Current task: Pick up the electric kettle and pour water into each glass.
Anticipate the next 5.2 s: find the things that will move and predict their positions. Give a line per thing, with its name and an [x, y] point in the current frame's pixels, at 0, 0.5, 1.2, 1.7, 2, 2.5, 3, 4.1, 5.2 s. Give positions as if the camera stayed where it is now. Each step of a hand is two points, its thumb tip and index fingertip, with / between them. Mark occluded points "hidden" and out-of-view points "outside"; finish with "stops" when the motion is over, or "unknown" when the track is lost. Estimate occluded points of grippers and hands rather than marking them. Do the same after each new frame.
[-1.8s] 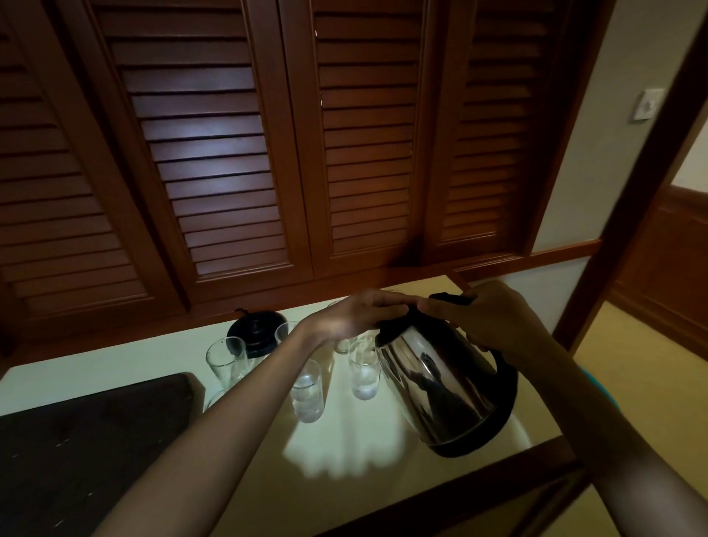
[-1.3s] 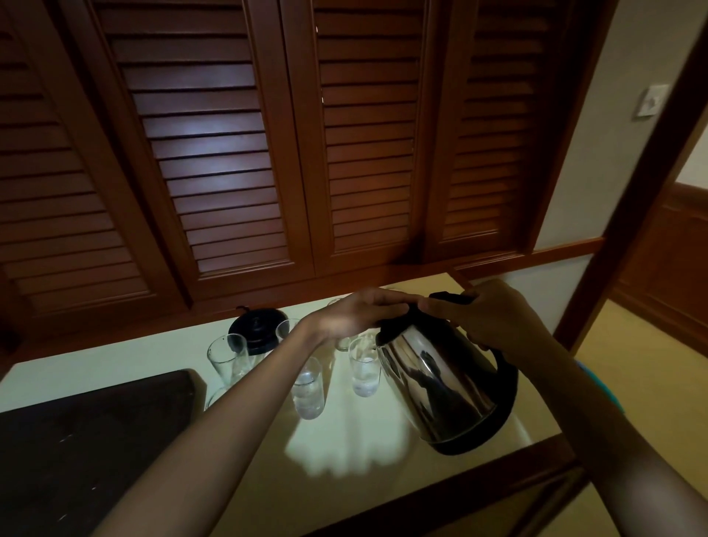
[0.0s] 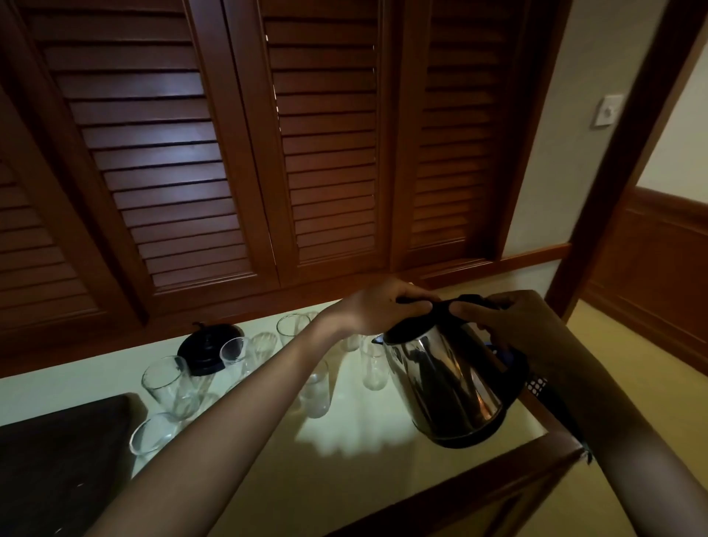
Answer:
stainless steel electric kettle: [448, 374] [459, 357] [456, 346] [460, 339] [461, 338] [461, 339] [460, 342] [460, 342] [452, 310]
left hand: [426, 302]/[439, 295] [429, 296]/[439, 289] [416, 295]/[425, 298] [414, 292]/[422, 307] [415, 292]/[427, 304] [414, 290]/[428, 302] [413, 292]/[421, 286] [415, 291]/[424, 284] [425, 259]/[430, 251]
right hand: [454, 309]/[465, 321] [454, 293]/[470, 302] [439, 289]/[452, 298] [438, 282]/[455, 292] [440, 279]/[456, 292] [439, 280]/[458, 290] [440, 282]/[456, 293] [437, 283]/[450, 287] [453, 253]/[471, 261]

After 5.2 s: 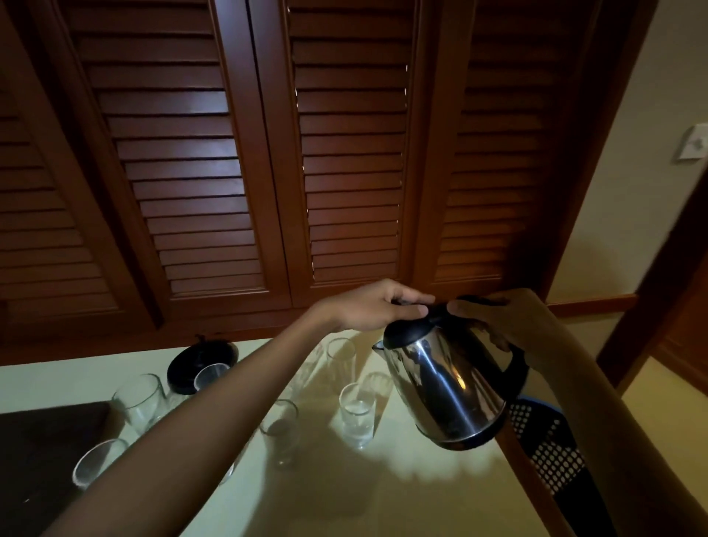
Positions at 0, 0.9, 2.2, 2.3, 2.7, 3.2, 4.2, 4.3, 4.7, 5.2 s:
stainless steel electric kettle: [445, 376] [406, 345] [410, 337] [411, 337] [411, 336] [411, 334] [411, 337] [412, 337] [411, 342] [404, 309]
left hand: [420, 309]/[431, 298] [376, 299]/[385, 287] [371, 297]/[381, 286] [371, 297]/[381, 286] [370, 296]/[380, 285] [370, 293]/[380, 283] [372, 297]/[382, 286] [372, 298]/[382, 287] [376, 298]/[384, 290] [376, 254]/[389, 246]
right hand: [452, 307]/[474, 321] [389, 293]/[410, 300] [386, 287]/[407, 291] [385, 287]/[407, 292] [383, 286]/[407, 293] [383, 284]/[408, 290] [389, 287]/[408, 288] [388, 288]/[409, 292] [394, 292]/[415, 298] [393, 247]/[413, 257]

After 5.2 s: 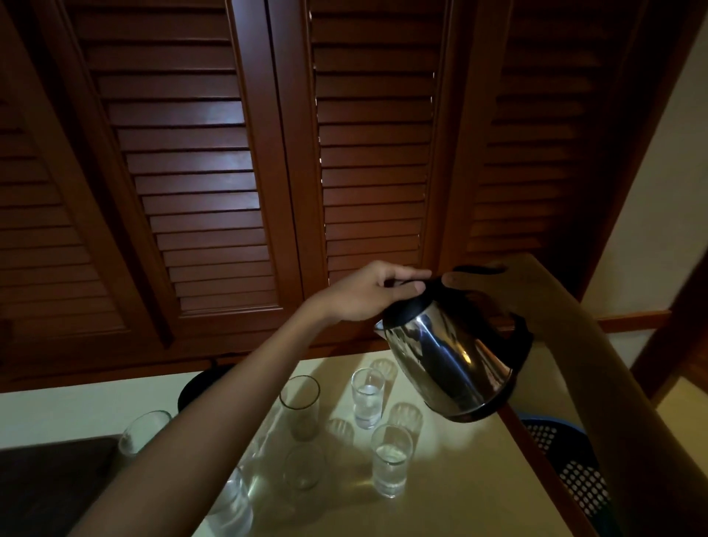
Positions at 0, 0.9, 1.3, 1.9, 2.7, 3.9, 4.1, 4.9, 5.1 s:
stainless steel electric kettle: [449, 349] [383, 350] [381, 354] [380, 356] [381, 355] stops
left hand: [415, 284]/[427, 273] [340, 296]/[352, 284] [334, 304]/[347, 291] [332, 307]/[344, 295] [328, 310]/[341, 296] [328, 311]/[341, 298] [330, 311]/[343, 296] [330, 306]/[343, 294] [334, 303]/[348, 290]
right hand: [442, 282]/[456, 288] [355, 283]/[384, 294] [345, 289]/[375, 296] [341, 294]/[372, 297] [336, 296]/[368, 296] [340, 295]/[370, 301] [339, 296]/[370, 298] [340, 293]/[370, 298] [346, 291]/[375, 296]

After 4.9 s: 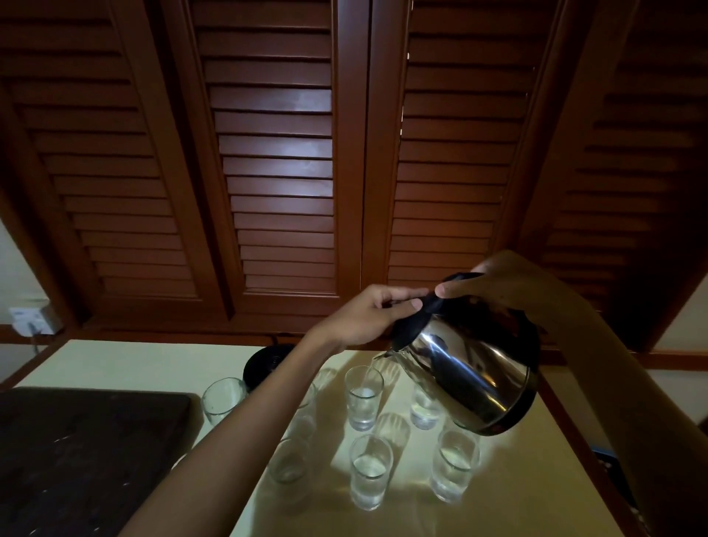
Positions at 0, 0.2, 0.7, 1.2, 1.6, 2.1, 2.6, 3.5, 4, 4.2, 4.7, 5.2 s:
stainless steel electric kettle: [465, 358] [469, 357] [447, 325] [371, 300] [342, 301] [336, 312] [331, 314] stops
left hand: [413, 301]/[424, 291] [418, 299]/[429, 288] [409, 265]/[419, 257] [352, 256]/[356, 257] [322, 271]/[322, 273] [316, 303]/[313, 288] [312, 315]/[302, 296] [312, 323]/[299, 304] stops
right hand: [431, 290]/[457, 299] [437, 288]/[463, 297] [433, 254]/[456, 268] [362, 248]/[376, 253] [332, 261]/[341, 264] [327, 280]/[337, 277] [319, 289]/[331, 282] [314, 297]/[331, 286] stops

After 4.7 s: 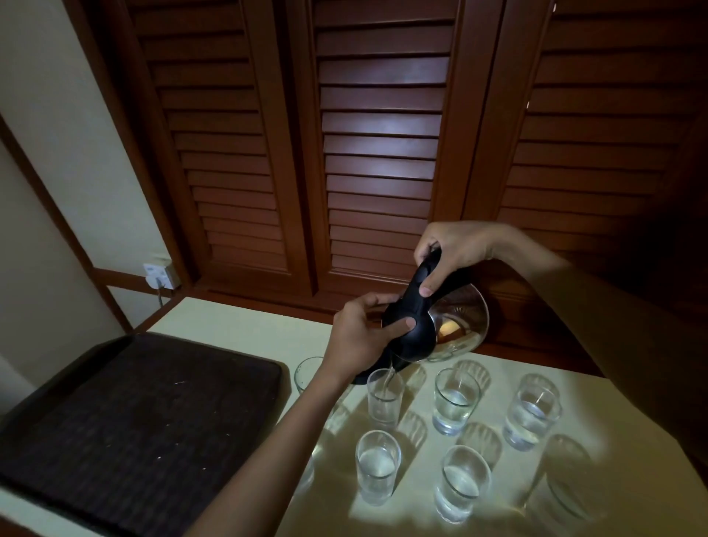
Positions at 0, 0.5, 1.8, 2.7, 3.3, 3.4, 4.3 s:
stainless steel electric kettle: [435, 317] [434, 317] [397, 296] [352, 308] stops
left hand: [411, 321]/[397, 297] [410, 321]/[395, 297] [378, 278]/[368, 263] [322, 319]/[310, 296] [320, 319]/[307, 296] stops
right hand: [418, 294]/[436, 280] [417, 293]/[434, 282] [390, 255]/[401, 256] [324, 288]/[342, 275] [318, 290]/[340, 272] stops

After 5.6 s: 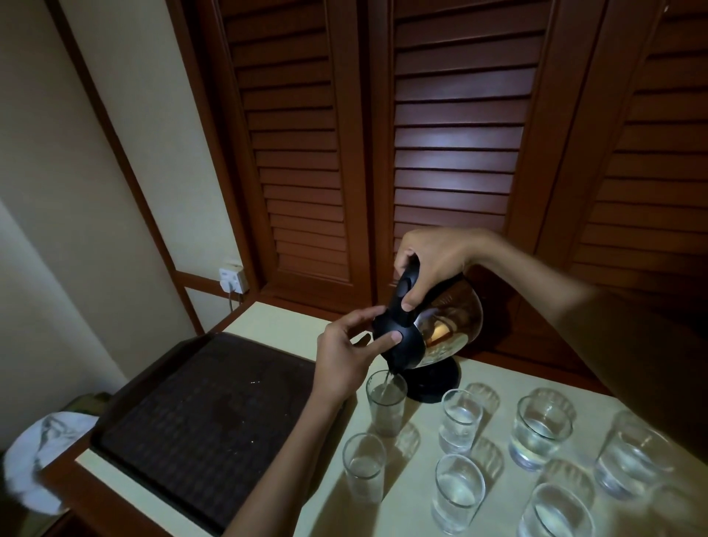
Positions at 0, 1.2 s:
left hand: [397, 335]/[382, 307] [431, 283]/[420, 295]
right hand: [398, 305]/[416, 289] [457, 294]/[460, 301]

